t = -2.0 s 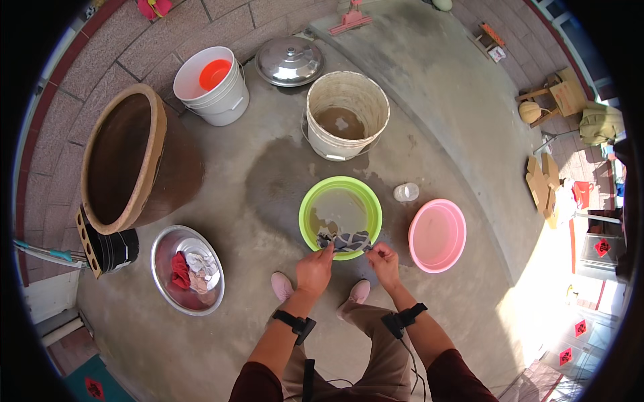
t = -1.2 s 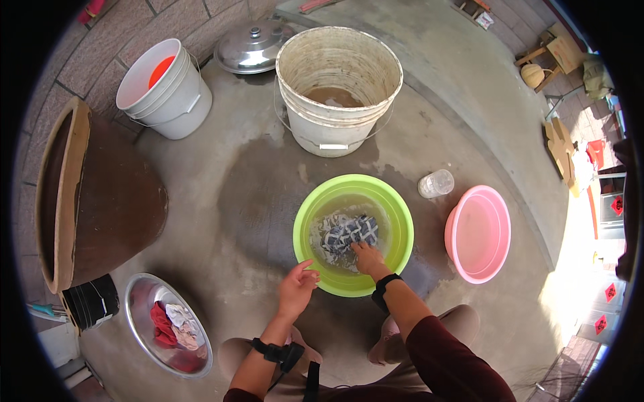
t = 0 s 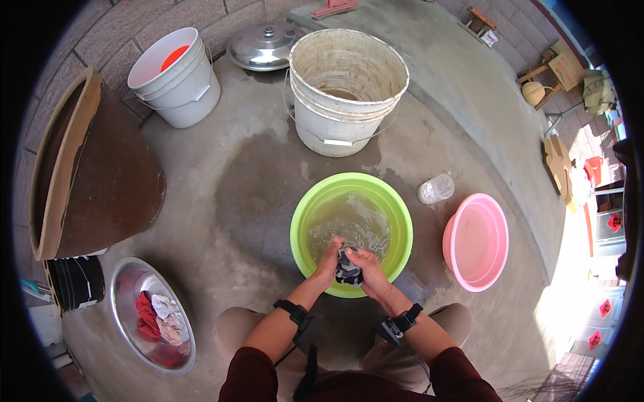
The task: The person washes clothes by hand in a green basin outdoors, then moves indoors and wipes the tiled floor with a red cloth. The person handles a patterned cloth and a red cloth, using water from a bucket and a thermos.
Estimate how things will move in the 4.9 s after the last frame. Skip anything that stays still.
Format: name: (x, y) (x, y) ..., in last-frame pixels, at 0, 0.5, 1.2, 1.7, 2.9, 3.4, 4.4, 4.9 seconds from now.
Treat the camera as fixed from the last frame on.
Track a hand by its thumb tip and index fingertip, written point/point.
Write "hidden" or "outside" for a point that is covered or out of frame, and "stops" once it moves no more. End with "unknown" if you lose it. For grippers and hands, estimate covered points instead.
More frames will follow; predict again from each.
dark cloth with white grid pattern: (347, 265) (339, 267) (347, 257) (332, 264) (327, 270) (329, 267) (329, 250) (352, 231)
left hand: (333, 237)/(343, 241) (330, 239)/(338, 251) (334, 238)/(349, 243) (324, 239)/(331, 253) (311, 250)/(324, 258) (311, 247)/(327, 254) (305, 236)/(329, 228) (328, 217)/(348, 205)
right hand: (349, 250)/(341, 255) (342, 245)/(341, 259) (347, 284)/(343, 271) (406, 257)/(416, 250) (430, 204)/(429, 205) (436, 207)/(434, 209) (449, 199)/(446, 198) (355, 233)/(352, 233)

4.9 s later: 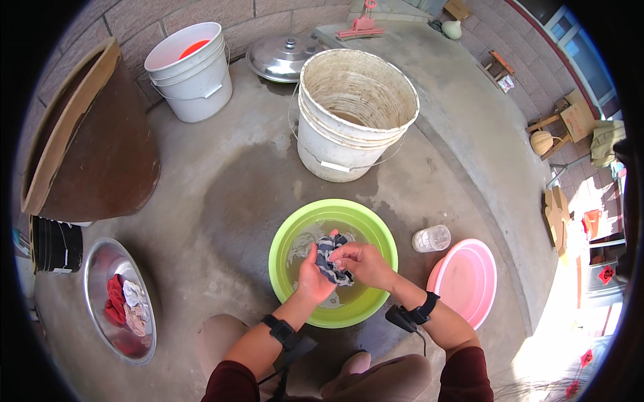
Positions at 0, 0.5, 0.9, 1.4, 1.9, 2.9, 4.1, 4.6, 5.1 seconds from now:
dark cloth with white grid pattern: (333, 259) (320, 254) (324, 263) (347, 260) (338, 269) (319, 287) (318, 287) (333, 289) (311, 281)
left hand: (311, 241)/(334, 232) (308, 239)/(325, 229) (315, 250)/(332, 245) (326, 254)/(344, 251) (329, 245)/(356, 243) (311, 268)/(330, 263) (318, 267)/(331, 262) (328, 277)/(340, 271) (310, 260)/(320, 256)
right hand: (337, 262)/(333, 262) (317, 282)/(320, 276) (319, 254)/(326, 260) (344, 235)/(345, 245) (321, 263)/(330, 271) (325, 263)/(324, 270) (326, 270)/(326, 280) (341, 265)/(339, 270) (311, 281)/(321, 290)

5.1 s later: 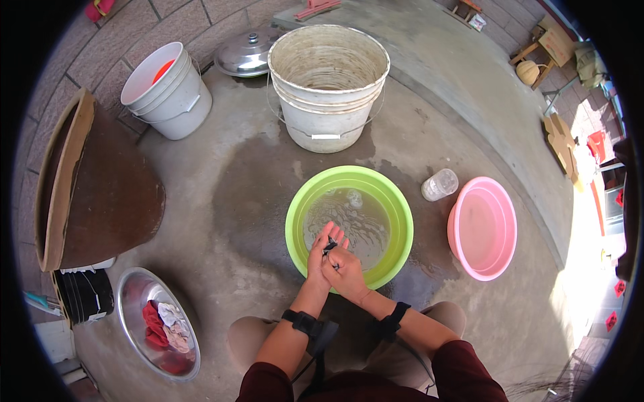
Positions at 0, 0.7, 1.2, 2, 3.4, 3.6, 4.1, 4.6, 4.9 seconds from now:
dark cloth with white grid pattern: (330, 251) (338, 252) (341, 244) (336, 251) (345, 242) (336, 243) (351, 251) (344, 245) (330, 252)
left hand: (324, 232)/(334, 225) (332, 238)/(346, 230) (317, 235)/(332, 226) (334, 241)/(342, 234) (331, 239)/(341, 230) (330, 238)/(341, 230) (340, 245)/(352, 239) (326, 238)/(341, 234) (324, 232)/(333, 226)
right hand: (329, 250)/(340, 256) (341, 246)/(348, 254) (351, 219)/(349, 226) (337, 241)/(346, 249) (345, 238)/(342, 234) (341, 241)/(339, 238) (346, 230)/(346, 225) (352, 222)/(350, 224) (327, 247)/(334, 254)

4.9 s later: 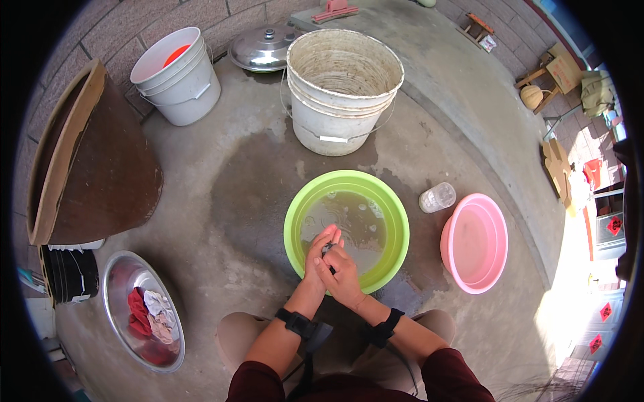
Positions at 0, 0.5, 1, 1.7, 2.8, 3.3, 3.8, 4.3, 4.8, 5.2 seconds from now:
dark cloth with white grid pattern: (328, 253) (349, 254) (340, 254) (405, 122) (367, 75) (359, 229) (353, 247) (345, 258) (343, 264) (344, 271)
left hand: (324, 233)/(332, 228) (341, 242)/(350, 231) (326, 232)/(337, 222) (319, 232)/(331, 223) (316, 238)/(327, 233) (311, 241)/(315, 238) (316, 249)/(318, 249) (333, 248)/(333, 249) (331, 244)/(342, 249) (334, 244)/(345, 250)
right hand: (327, 247)/(334, 255) (345, 233)/(352, 246) (338, 232)/(337, 227) (393, 109)/(390, 102) (361, 62)/(359, 64) (367, 226)/(367, 218) (358, 255)/(363, 246) (345, 255)/(348, 253) (341, 244)/(343, 252) (343, 246)/(344, 255)

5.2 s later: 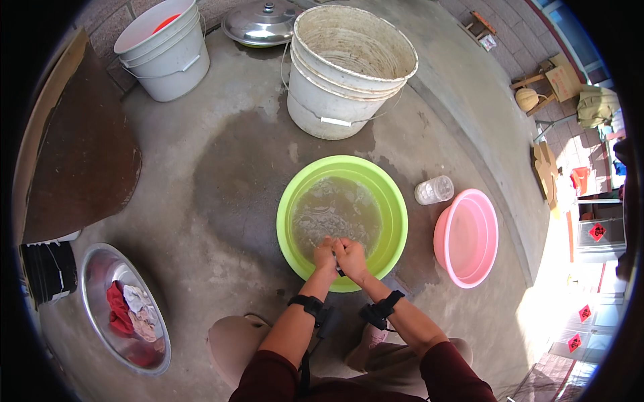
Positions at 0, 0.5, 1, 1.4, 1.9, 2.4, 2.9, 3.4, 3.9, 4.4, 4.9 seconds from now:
dark cloth with white grid pattern: (338, 263) (339, 245) (337, 229) (321, 228) (324, 232) (333, 253) (341, 267) (340, 231) (335, 244) (354, 221) (340, 235)
left hand: (328, 235)/(339, 241) (338, 241)/(322, 233) (327, 224)/(316, 215) (310, 233)/(301, 224) (324, 241)/(312, 229) (321, 234)/(332, 239) (334, 240)/(344, 244) (317, 233)/(302, 233) (318, 238)/(312, 239) (319, 239)/(317, 241) (328, 241)/(323, 238)
right hand: (338, 237)/(339, 246) (348, 251)/(352, 243) (353, 241)/(358, 241) (344, 237)/(347, 236) (339, 240)/(344, 233) (328, 230)/(330, 242) (341, 236)/(342, 247) (357, 231)/(365, 218) (340, 259)/(339, 258) (375, 218)/(379, 216) (350, 245)/(349, 237)

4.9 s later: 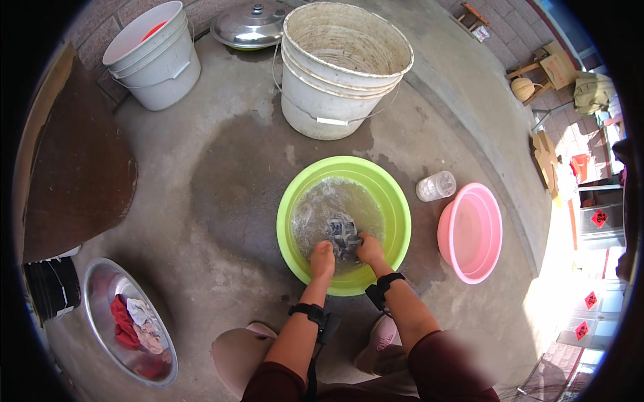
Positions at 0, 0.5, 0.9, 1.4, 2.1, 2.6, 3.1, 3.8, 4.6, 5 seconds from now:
dark cloth with white grid pattern: (342, 236) (349, 245) (359, 244) (350, 240) (371, 237) (469, 232) (447, 241) (439, 249) (462, 240) (448, 237)
left hand: (330, 244)/(326, 241) (338, 235)/(347, 230) (351, 244)/(342, 235) (358, 256)/(359, 241) (331, 252)/(330, 242) (319, 253)/(320, 245) (319, 259)/(320, 252) (317, 260)/(318, 253) stops
right hand: (353, 247)/(352, 239) (356, 230)/(351, 236) (377, 226)/(363, 231) (359, 230)/(348, 237) (365, 222)/(366, 230) (470, 223)/(472, 221) (437, 253)/(437, 242) (437, 260)/(447, 250) (478, 248)/(474, 248) (441, 258)/(444, 246)

